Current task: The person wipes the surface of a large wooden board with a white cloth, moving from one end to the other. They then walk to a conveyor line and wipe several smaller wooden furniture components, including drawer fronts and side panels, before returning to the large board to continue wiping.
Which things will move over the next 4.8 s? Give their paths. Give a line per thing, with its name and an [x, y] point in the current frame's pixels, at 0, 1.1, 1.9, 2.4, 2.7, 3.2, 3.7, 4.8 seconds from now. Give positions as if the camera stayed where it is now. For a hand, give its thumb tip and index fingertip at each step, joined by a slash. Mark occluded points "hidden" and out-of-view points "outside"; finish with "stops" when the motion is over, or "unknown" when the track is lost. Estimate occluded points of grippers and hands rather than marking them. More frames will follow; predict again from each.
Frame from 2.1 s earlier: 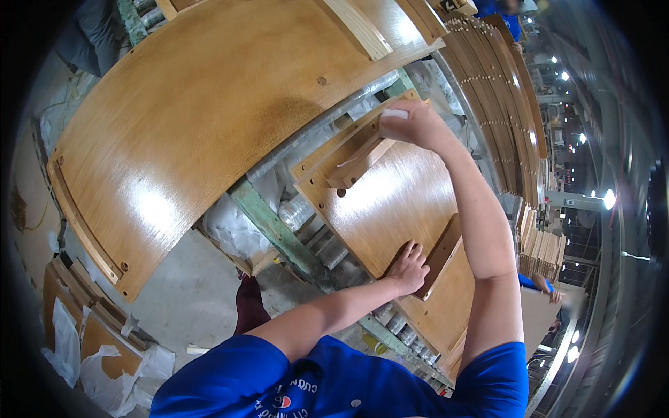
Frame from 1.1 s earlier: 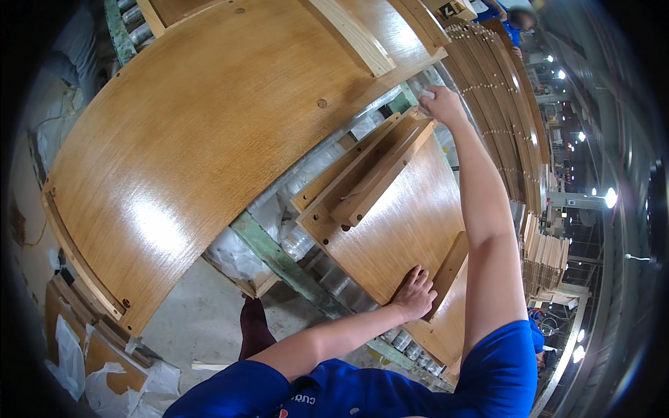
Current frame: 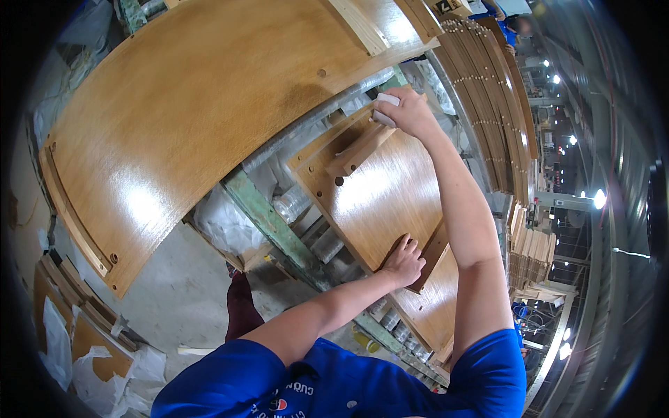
white cloth: [386, 108] [336, 161] [355, 208] [389, 273] [393, 282] [407, 305] [414, 322] [427, 343]
left hand: [420, 267]/[417, 263] [258, 292]/[258, 288] [241, 288]/[242, 284] [249, 280]/[248, 276] [256, 280]/[255, 275] [244, 287]/[239, 284] [258, 282]/[253, 277] [314, 303]/[305, 299]
right hand: [378, 105]/[384, 98] [326, 160]/[331, 148] [349, 206]/[352, 195] [389, 271]/[391, 263] [395, 280]/[395, 273] [409, 302]/[410, 296] [418, 319]/[417, 316] [430, 342]/[428, 339]

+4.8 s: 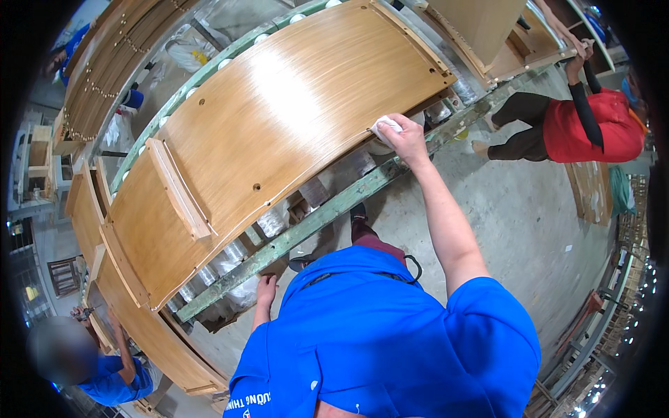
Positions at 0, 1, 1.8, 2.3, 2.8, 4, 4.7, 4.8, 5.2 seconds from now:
white cloth: [386, 127] [466, 83] [471, 151] [400, 223] [357, 207] [350, 218] hidden hidden hidden
left hand: [276, 272]/[276, 274] [291, 258]/[288, 260] [298, 265]/[296, 261] [328, 341]/[324, 338] [348, 363]/[345, 361] [362, 405]/[362, 402] [313, 410]/[319, 407] [313, 411]/[320, 409] outside
right hand: [380, 124]/[384, 119] [454, 80]/[455, 80] [463, 139]/[454, 128] [398, 203]/[384, 202] [359, 189]/[352, 187] [339, 303]/[343, 301] [264, 342]/[269, 340] [256, 349]/[260, 347] [235, 377]/[239, 375]

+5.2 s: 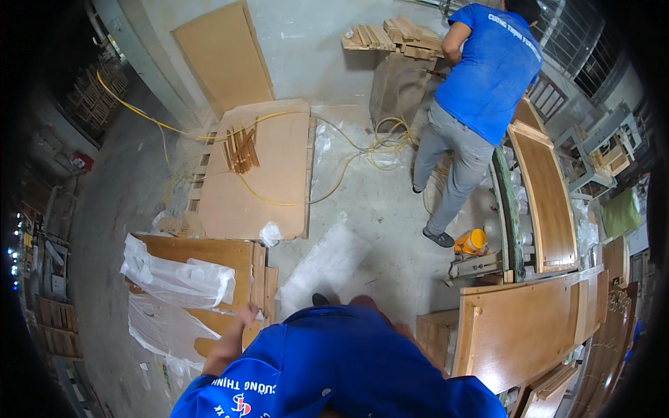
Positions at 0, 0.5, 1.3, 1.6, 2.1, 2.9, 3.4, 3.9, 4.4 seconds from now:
narrow wooden strip with holes: hidden hidden [243, 150] [243, 150] [246, 151] [267, 144] [272, 144] [265, 131] [271, 128]
left hand: [265, 303]/[262, 306] [283, 204]/[282, 208] [270, 146]/[274, 147] [237, 152]/[239, 153] [244, 144]/[247, 144] [243, 148]/[247, 147] [248, 145]/[251, 145] [249, 136]/[251, 137] [255, 129]/[256, 132]
right hand: [394, 318]/[391, 322] [388, 255]/[391, 258] [275, 130]/[278, 131] [242, 144]/[246, 146] [246, 146]/[250, 149] [260, 137]/[266, 137] [268, 147]/[271, 148] [267, 132]/[265, 131] [271, 128]/[272, 129]

